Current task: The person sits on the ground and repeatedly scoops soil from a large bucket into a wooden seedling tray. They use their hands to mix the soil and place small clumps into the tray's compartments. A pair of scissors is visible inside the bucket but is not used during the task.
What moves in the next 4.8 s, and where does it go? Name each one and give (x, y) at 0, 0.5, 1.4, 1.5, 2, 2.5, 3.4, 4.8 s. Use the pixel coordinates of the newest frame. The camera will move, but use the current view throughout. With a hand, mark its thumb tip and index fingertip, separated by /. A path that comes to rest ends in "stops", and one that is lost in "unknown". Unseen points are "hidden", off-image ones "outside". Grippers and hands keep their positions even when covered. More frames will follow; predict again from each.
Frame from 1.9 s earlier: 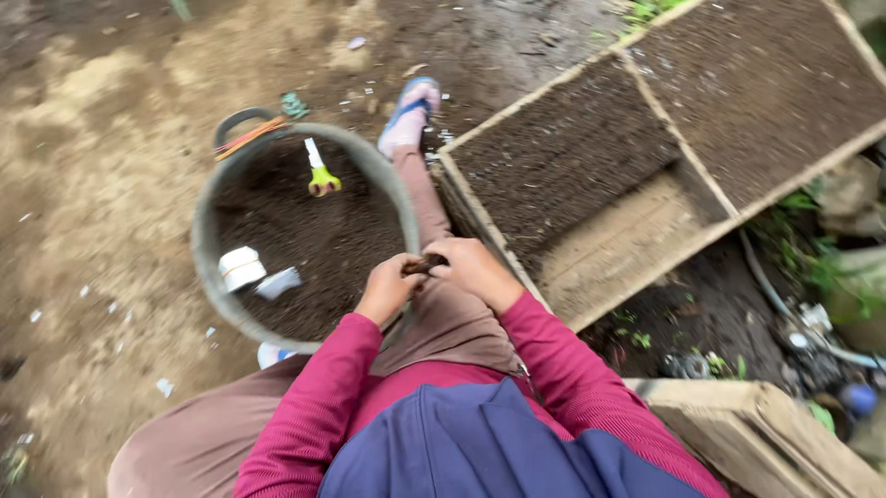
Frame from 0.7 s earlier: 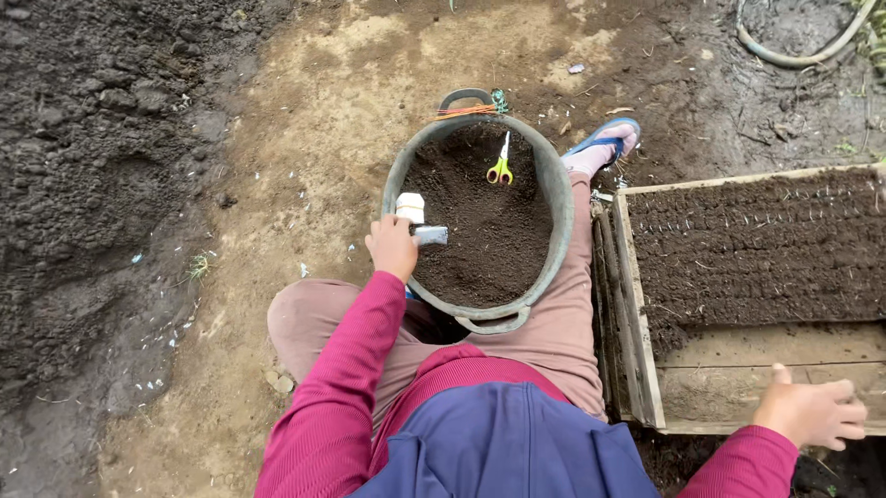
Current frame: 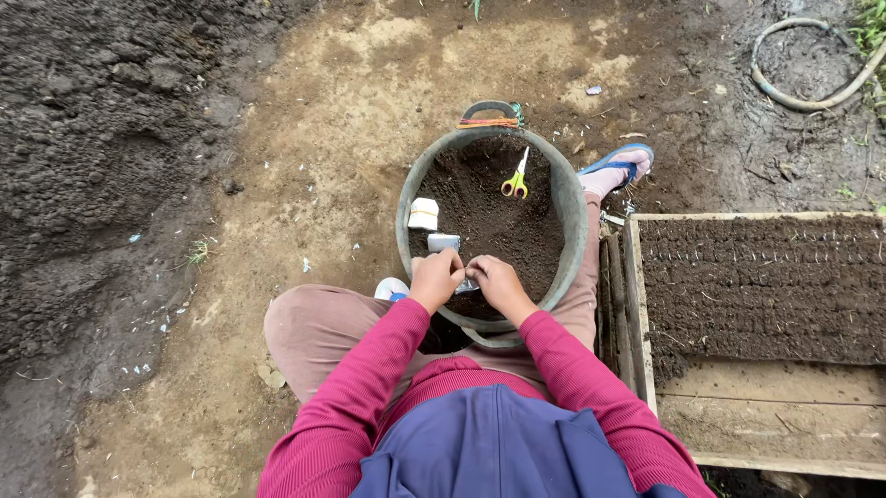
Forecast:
small clear plastic seedling bag: (467, 282) (465, 289) (484, 284) (490, 281) (491, 267) (491, 272) (688, 368) hidden
left hand: (464, 271)/(460, 269) (465, 274)/(464, 276) (479, 278)/(486, 273) (487, 279)/(492, 275) (492, 282)/(487, 279) (481, 280)/(483, 264) (565, 315)/(572, 307) (478, 275)/(478, 272)
right hand: (467, 272)/(466, 268) (479, 290)/(478, 282) (495, 253)/(498, 250) (501, 233)/(500, 237) (501, 222)/(489, 247) (486, 282)/(485, 264) (696, 367)/(697, 359) (483, 281)/(486, 275)

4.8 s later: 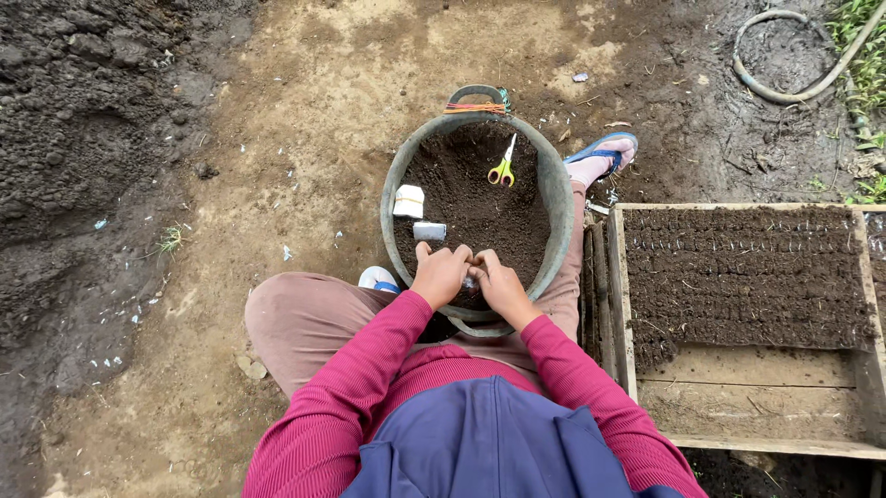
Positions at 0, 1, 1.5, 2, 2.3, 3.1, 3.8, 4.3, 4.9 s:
small clear plastic seedling bag: (469, 278) (458, 267) (478, 274) (480, 262) (470, 255) (713, 356) hidden hidden hidden
small clear plastic seedling bag: hidden hidden hidden hidden hidden hidden hidden (421, 228) (447, 264)
left hand: (465, 263)/(465, 260) (450, 259)/(457, 267) (477, 275)/(481, 270) (479, 273)/(475, 279) (467, 266)/(470, 258) (646, 359)/(665, 341) (416, 242)/(421, 234) (418, 225)/(416, 234) (445, 252)/(446, 245)
right hand: (470, 269)/(473, 263) (480, 268)/(469, 262) (487, 234)/(486, 234) (489, 224)/(481, 240) (483, 260)/(470, 236) (704, 355)/(717, 346) (613, 279)/(621, 270) (429, 230)/(431, 227) (448, 251)/(448, 249)

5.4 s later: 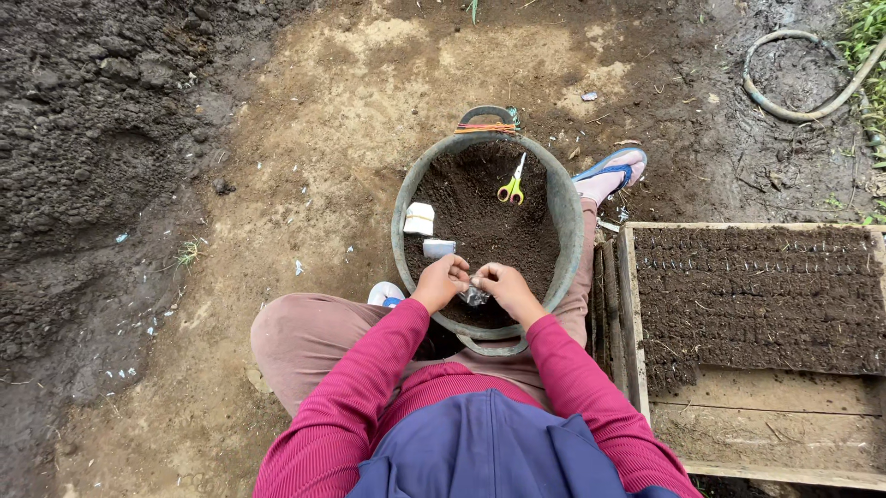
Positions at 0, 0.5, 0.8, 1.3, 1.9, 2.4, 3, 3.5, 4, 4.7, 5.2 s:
small clear plastic seedling bag: (473, 292) (489, 278) (484, 283) (488, 266) (481, 268) (492, 272) (487, 271) (588, 319) (706, 373) hidden hidden
small clear plastic seedling bag: hidden (460, 303) (460, 303) (460, 303) (460, 303) (460, 303) (460, 303) (460, 303) (460, 303) (453, 298) (481, 298)
left hand: (465, 287)/(467, 269) (470, 282)/(464, 274) (483, 275)/(481, 265) (481, 270)/(478, 274) (481, 257)/(485, 254) (491, 279)/(486, 279) (480, 280)/(489, 265) (576, 331)/(577, 320) (672, 391)/(684, 374) (448, 292)/(437, 280) (473, 288)/(475, 277)
right hand: (475, 282)/(474, 279) (495, 272)/(492, 267) (488, 270)/(485, 268) (497, 283)/(493, 277) (478, 274)/(484, 266) (517, 219)/(508, 232) (489, 290)/(485, 255) (591, 327)/(597, 308) (709, 375)/(712, 366) (697, 355)/(706, 358) (483, 284)/(484, 284)

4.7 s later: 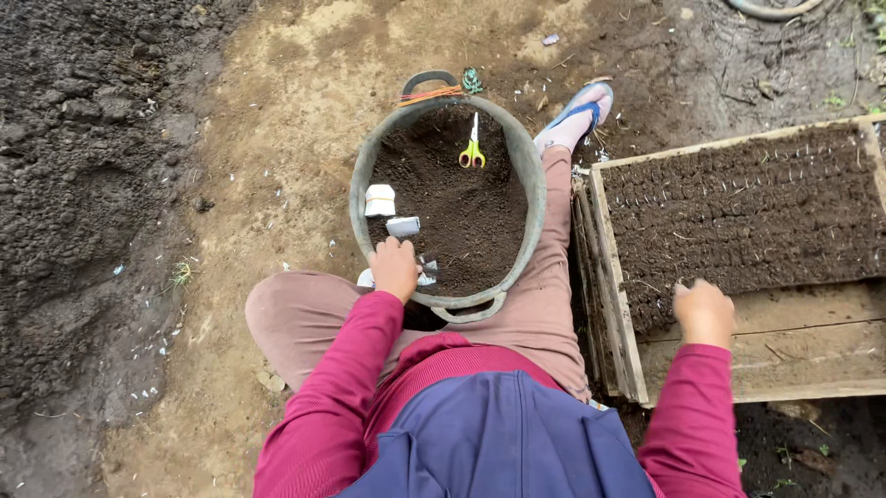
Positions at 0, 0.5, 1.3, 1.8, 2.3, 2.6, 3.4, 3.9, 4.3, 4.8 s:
small clear plastic seedling bag: (424, 271) (445, 267) (422, 252) (452, 252) (442, 241) (448, 246) (730, 304) hidden hidden hidden
left hand: (420, 267)/(407, 257) (439, 259)/(438, 247) (420, 246)/(426, 246) (449, 258)/(451, 255) (451, 260)/(450, 259) (448, 255)/(451, 238) (615, 309)/(627, 304) (482, 261)/(488, 254) (393, 223)/(389, 222) (441, 248)/(442, 247)
right hand: (676, 286)/(689, 288) (447, 253)/(450, 252) (445, 253)/(436, 238) (452, 209)/(453, 210) (438, 210)/(432, 220) (447, 268)/(442, 227) (723, 303)/(738, 294) (709, 292)/(712, 291) (568, 247)/(576, 229) (442, 254)/(442, 238)

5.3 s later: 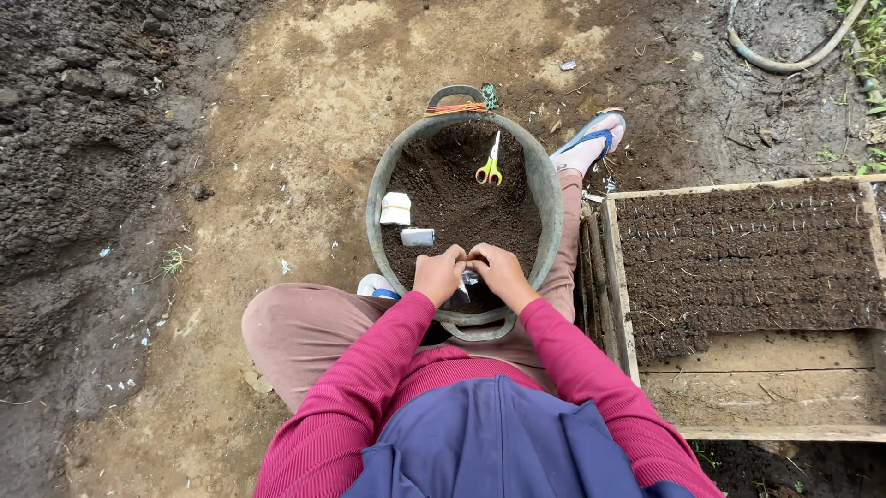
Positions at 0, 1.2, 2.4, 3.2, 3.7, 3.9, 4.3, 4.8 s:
small clear plastic seedling bag: (467, 279) (474, 269) (461, 262) (458, 254) (563, 278) (735, 346) (717, 349) hidden
left hand: (463, 264)/(461, 261) (472, 269)/(476, 262) (474, 275)/(471, 255) (471, 272)/(466, 257) (550, 294)/(558, 271) (664, 350)/(688, 322) (638, 348)/(660, 332) (438, 280)/(425, 267)
right hand: (468, 263)/(468, 258) (484, 232)/(484, 236) (473, 258)/(472, 243) (463, 230)/(455, 220) (566, 287)/(571, 265) (720, 339)/(731, 327) (721, 344)/(723, 335) (553, 263)/(555, 251)

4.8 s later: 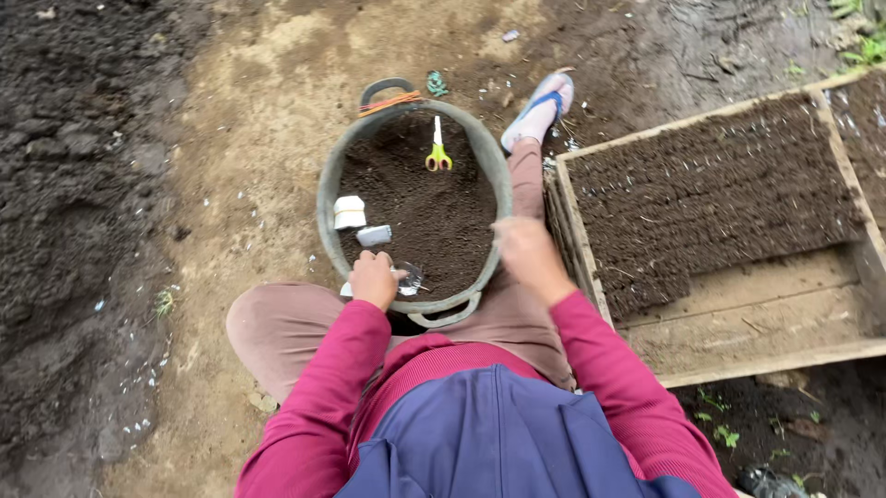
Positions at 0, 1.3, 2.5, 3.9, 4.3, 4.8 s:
small clear plastic seedling bag: (406, 279) (404, 266) (411, 263) (602, 276) (698, 294) hidden
left hand: (401, 273)/(387, 263) (402, 260)/(398, 261) (410, 264)/(414, 259) (576, 291)/(589, 277) (636, 315)/(648, 290) (367, 246)/(369, 239)
right hand: (497, 237)/(496, 224) (407, 256)/(403, 255) (416, 224)/(420, 226) (605, 286)/(611, 270) (699, 283)/(703, 278) (675, 260)/(687, 257)

